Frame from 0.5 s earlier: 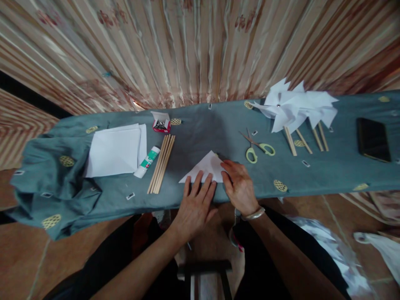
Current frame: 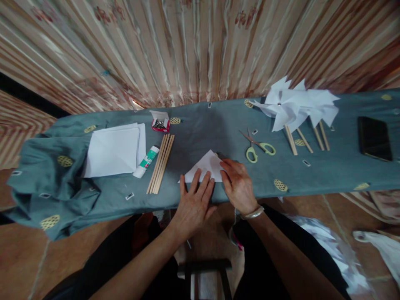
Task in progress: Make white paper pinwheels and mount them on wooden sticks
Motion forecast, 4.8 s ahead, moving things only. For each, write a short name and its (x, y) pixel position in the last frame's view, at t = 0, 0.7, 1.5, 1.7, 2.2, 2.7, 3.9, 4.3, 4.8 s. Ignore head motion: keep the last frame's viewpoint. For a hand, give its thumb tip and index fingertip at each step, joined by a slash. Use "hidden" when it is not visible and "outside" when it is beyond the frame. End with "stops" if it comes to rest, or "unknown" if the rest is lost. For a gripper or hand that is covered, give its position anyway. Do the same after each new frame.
square white paper sheet: (209, 167) (209, 166) (209, 166) (209, 167) (211, 168) (212, 168) (224, 164) (212, 173) (213, 186)
left hand: (215, 205)/(214, 180) (215, 203)/(214, 178) (214, 205)/(213, 180) (214, 205)/(213, 179) (213, 204)/(212, 179) (203, 202)/(204, 180) (212, 193)/(220, 174) (206, 191)/(212, 191) (198, 202)/(206, 199)
right hand: (223, 171)/(217, 163) (221, 169)/(216, 163) (221, 169)/(215, 162) (218, 172)/(216, 162) (232, 177)/(233, 161) (243, 175)/(239, 162) (239, 178)/(231, 176) (232, 193)/(218, 184) (236, 194)/(227, 191)

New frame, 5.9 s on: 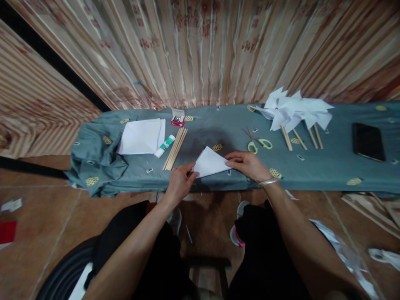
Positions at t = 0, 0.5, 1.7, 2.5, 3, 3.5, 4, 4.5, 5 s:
left hand: (196, 172)/(197, 166) (211, 180)/(218, 165) (215, 188)/(215, 167) unknown
right hand: (225, 164)/(224, 160) (223, 163)/(222, 161) (223, 161)/(223, 158) (223, 161)/(223, 157) (218, 170)/(217, 157) (233, 167)/(233, 154) (240, 165)/(236, 155) (233, 163)/(232, 152) (226, 164)/(228, 153)

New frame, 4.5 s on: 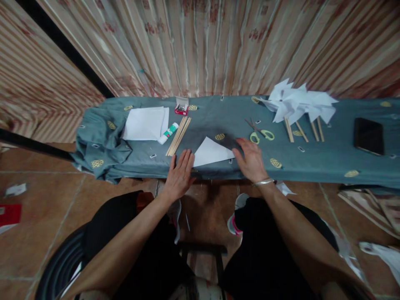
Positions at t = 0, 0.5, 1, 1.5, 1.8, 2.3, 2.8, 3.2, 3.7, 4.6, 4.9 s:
square white paper sheet: (211, 152) (211, 152) (211, 150) (223, 158) (224, 148) (212, 136) (204, 119) (211, 99) (206, 114) (212, 117) (213, 117)
green-handled scissors: (257, 132) (257, 132) (257, 132) (257, 132) (257, 132) (252, 134) (244, 144) (240, 136) (232, 150) (232, 155) (232, 154)
left hand: (194, 177)/(193, 155) (191, 177)/(191, 156) (194, 168)/(192, 149) (206, 158)/(198, 142) (213, 155)/(211, 161) (200, 141)/(196, 143) (197, 130)/(194, 131) (195, 106)/(193, 109) (192, 115)/(190, 114) (198, 118)/(197, 118) (198, 119)/(196, 119)
right hand: (234, 150)/(234, 141) (228, 153)/(230, 142) (225, 154)/(225, 146) (237, 146)/(234, 145) (240, 142)/(235, 139) (255, 139)/(256, 137) (245, 149)/(246, 145) (244, 136)/(237, 138) (233, 156)/(222, 148) (232, 161)/(221, 154) (232, 162)/(221, 155)

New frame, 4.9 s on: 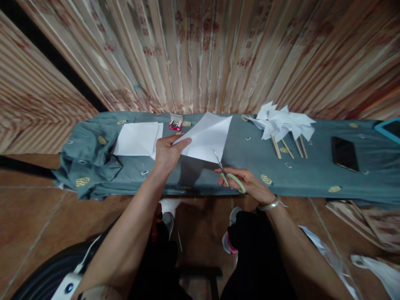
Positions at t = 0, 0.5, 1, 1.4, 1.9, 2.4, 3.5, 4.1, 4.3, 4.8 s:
square white paper sheet: (206, 137) (204, 137) (202, 136) (204, 136) (208, 139) (206, 138) (209, 141) (211, 142) (211, 142) (213, 145)
left hand: (192, 140)/(191, 138) (190, 139)/(189, 140) (190, 137)/(187, 138) (191, 137)/(186, 139) (193, 138)/(189, 134) (190, 137)/(187, 133) (194, 140)/(191, 136) (197, 143)/(194, 139) (198, 144)/(194, 140) (200, 147)/(198, 143)
right hand: (226, 183)/(215, 174) (222, 185)/(214, 175) (221, 185)/(212, 175) (220, 186)/(211, 175) (220, 185)/(212, 174) (220, 185)/(213, 172) (218, 186)/(215, 173) (218, 184)/(219, 177) (219, 184)/(221, 178) (219, 184)/(224, 177)

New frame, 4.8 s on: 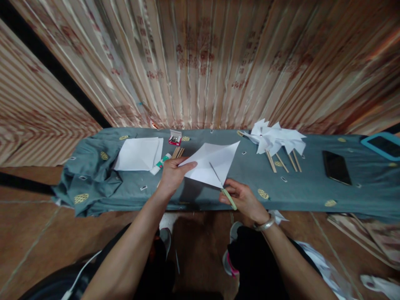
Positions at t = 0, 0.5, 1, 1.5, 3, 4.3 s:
square white paper sheet: (211, 162) (212, 162) (212, 165) (199, 152) (204, 154) (194, 146)
green-handled scissors: (223, 187) (224, 187) (223, 187) (236, 188) (228, 174) (208, 192)
left hand: (198, 164)/(196, 160) (200, 165)/(198, 160) (201, 166)/(198, 160) (188, 158)/(186, 155) (207, 169)/(201, 161) (200, 162)/(189, 148)
right hand: (217, 201)/(222, 193) (217, 201)/(222, 194) (216, 199)/(220, 193) (230, 198)/(228, 188) (217, 174)/(220, 167) (199, 201)/(198, 195)

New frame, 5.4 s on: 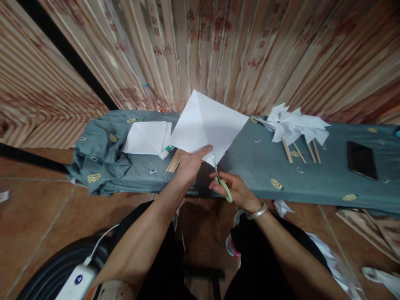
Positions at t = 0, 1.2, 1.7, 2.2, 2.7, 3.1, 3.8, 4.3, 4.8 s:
square white paper sheet: (206, 128) (204, 126) (203, 128) (209, 133) (211, 135) (212, 137) (213, 138) stops
left hand: (212, 147)/(201, 132) (210, 145)/(201, 133) (206, 143)/(201, 142) (210, 149)/(203, 139) (210, 150)/(203, 138) (212, 151)/(204, 139) (214, 154)/(208, 146) stops

